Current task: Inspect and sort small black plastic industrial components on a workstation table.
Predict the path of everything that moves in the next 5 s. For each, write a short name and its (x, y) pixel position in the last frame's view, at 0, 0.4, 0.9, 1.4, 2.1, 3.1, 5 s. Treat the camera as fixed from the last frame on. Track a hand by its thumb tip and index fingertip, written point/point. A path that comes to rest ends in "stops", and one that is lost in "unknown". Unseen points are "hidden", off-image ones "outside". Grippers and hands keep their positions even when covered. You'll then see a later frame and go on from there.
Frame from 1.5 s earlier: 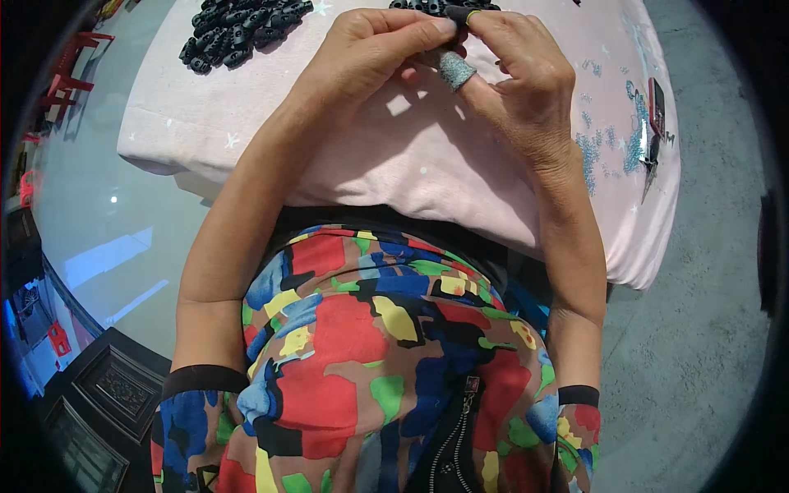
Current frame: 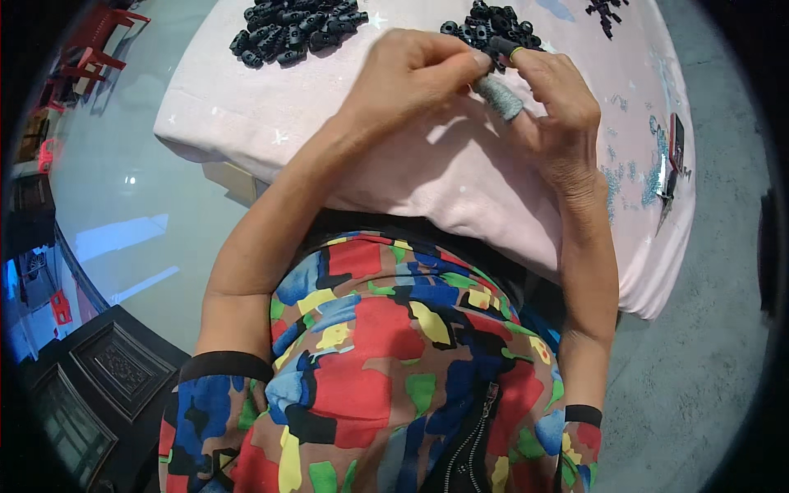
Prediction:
small black plastic component: (491, 63) (313, 13) hidden hidden hidden hidden hidden
left hand: (478, 66)/(480, 75) (315, 17)/outside (609, 254)/(629, 221) (618, 285)/(650, 262) (594, 291)/(624, 261) (539, 155)/(565, 137) (492, 49)/(484, 41)
right hand: (502, 85)/(508, 53) (512, 84)/(511, 66) (603, 55)/(604, 44) (629, 63)/(631, 53) (627, 57)/(621, 64) (577, 120)/(564, 97) (545, 85)/(538, 67)

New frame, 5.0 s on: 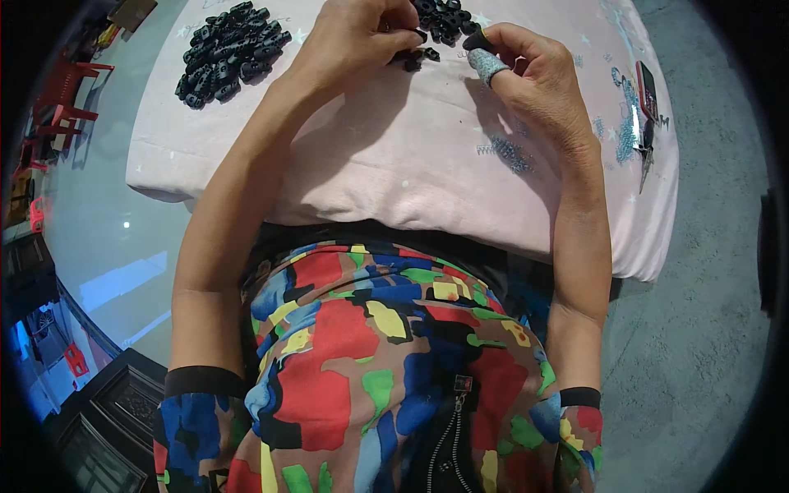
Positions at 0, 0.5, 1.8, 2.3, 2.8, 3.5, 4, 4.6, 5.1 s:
small black plastic component: (420, 37) (436, 58) (409, 56) (414, 54) (420, 56) (421, 60) (422, 64) (416, 56) (420, 54)
left hand: (420, 36)/(411, 30) (425, 65)/(438, 53) (396, 61)/(413, 49) (406, 65)/(420, 54) (408, 64)/(418, 51) (409, 69)/(421, 54) (415, 75)/(421, 59) (402, 63)/(407, 50) (416, 61)/(421, 43)
right hand: (484, 60)/(474, 43) (472, 61)/(455, 40) (464, 71)/(450, 52) (469, 49)/(451, 32) (464, 56)/(441, 34) (468, 60)/(444, 41) (455, 66)/(439, 48) (446, 64)/(429, 44) (449, 61)/(436, 39)

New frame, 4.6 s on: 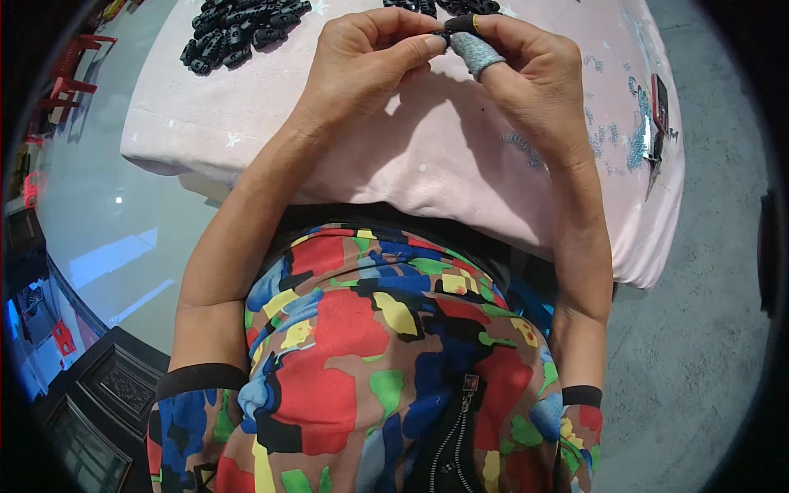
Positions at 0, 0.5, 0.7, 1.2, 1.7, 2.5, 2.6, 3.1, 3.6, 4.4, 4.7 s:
small black plastic component: (444, 38) (448, 37) (447, 35) (448, 39) (446, 39) (446, 43) (446, 43) (452, 26) (458, 35) (453, 43) (281, 1)
left hand: (429, 43)/(434, 31) (444, 42)/(449, 26) (433, 43)/(443, 27) (431, 44)/(441, 28) (434, 46)/(439, 45) (434, 39)/(441, 29) (437, 33)/(447, 30) (441, 25)/(450, 30) (445, 41)/(460, 44) (445, 42)/(451, 65) (282, 11)/outside
right hand: (474, 50)/(458, 28) (476, 47)/(465, 24) (476, 41)/(470, 14) (483, 51)/(470, 29) (475, 49)/(463, 25) (449, 58)/(451, 20) (449, 59)/(451, 22) (449, 48)/(463, 13) (471, 49)/(476, 17) (463, 60)/(458, 23) (480, 52)/(484, 39)

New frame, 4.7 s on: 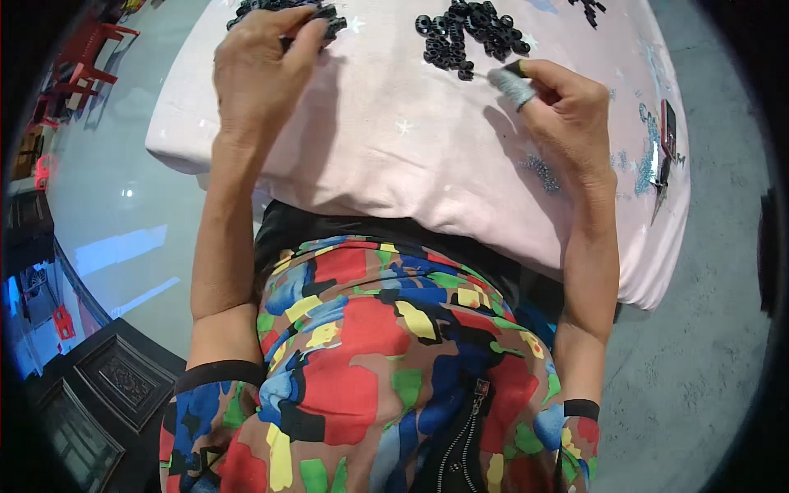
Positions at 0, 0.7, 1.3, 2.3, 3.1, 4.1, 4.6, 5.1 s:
left hand: (322, 26)/(316, 6) (496, 75)/(501, 59) (529, 56)/(528, 55) (475, 47)/(482, 35) (487, 48)/(499, 37) (484, 59)/(499, 50) (490, 73)/(495, 62) (484, 65)/(495, 59)
right hand: (504, 82)/(509, 69) (573, 72)/(572, 66) (551, 83)/(533, 56) (538, 68)/(529, 54) (557, 76)/(547, 53) (543, 68)/(531, 45) (520, 75)/(510, 47) (536, 75)/(516, 45)

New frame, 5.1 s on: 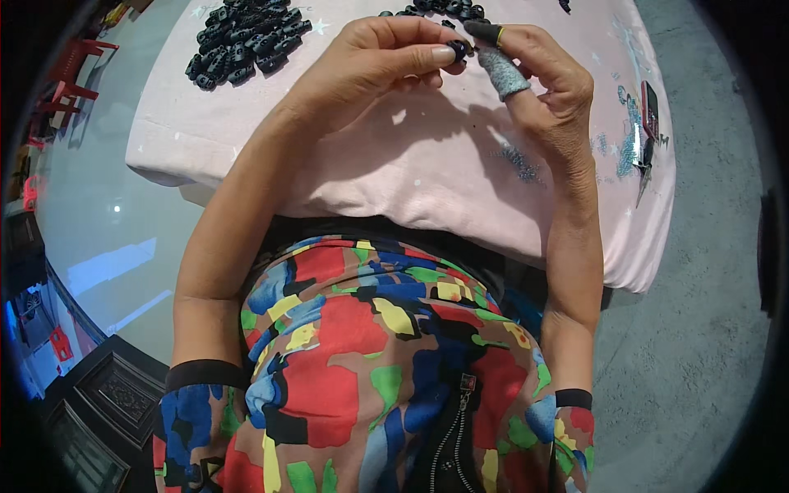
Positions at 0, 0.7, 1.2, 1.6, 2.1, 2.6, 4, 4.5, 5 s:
small black plastic component: (457, 51) (436, 47) (445, 47) (444, 44) (445, 50) (454, 60) (446, 79) (446, 66) (451, 50)
left hand: (447, 56)/(460, 50) (429, 52)/(443, 43) (439, 51)/(450, 48) (437, 50)/(450, 42) (440, 56)/(451, 52) (448, 68)/(456, 58) (445, 76)/(450, 80) (448, 64)/(453, 70) (451, 47)/(459, 57)
right hand: (504, 62)/(480, 34) (472, 69)/(463, 53) (472, 63)/(456, 44) (469, 61)/(456, 42) (487, 57)/(478, 34) (490, 67)/(473, 42) (465, 74)/(458, 69) (465, 67)/(456, 66) (472, 56)/(468, 32)

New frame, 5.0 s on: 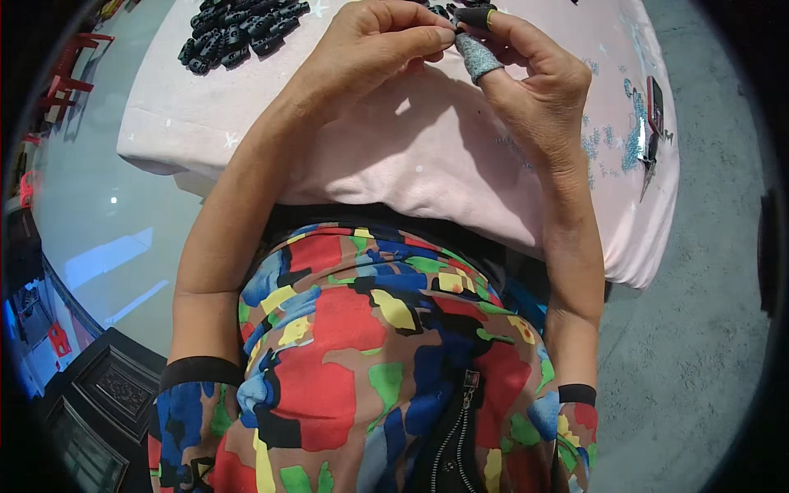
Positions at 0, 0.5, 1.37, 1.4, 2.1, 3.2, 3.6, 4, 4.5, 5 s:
left hand: (456, 29)/(464, 40) (459, 13)/(469, 23) (441, 40)/(448, 47) (441, 41)/(449, 47) (445, 31)/(454, 47) (409, 68)/(417, 41) (477, 26)/(475, 23) (509, 63)/(508, 59) (531, 125)/(534, 110) (531, 79)/(523, 70)
right hand: (478, 39)/(474, 14) (456, 51)/(476, 8) (475, 54)/(479, 17) (476, 57)/(477, 18) (471, 53)/(473, 22) (515, 56)/(506, 39) (541, 58)/(533, 43) (551, 52)/(550, 38) (555, 50)/(554, 32) (549, 75)/(530, 69)

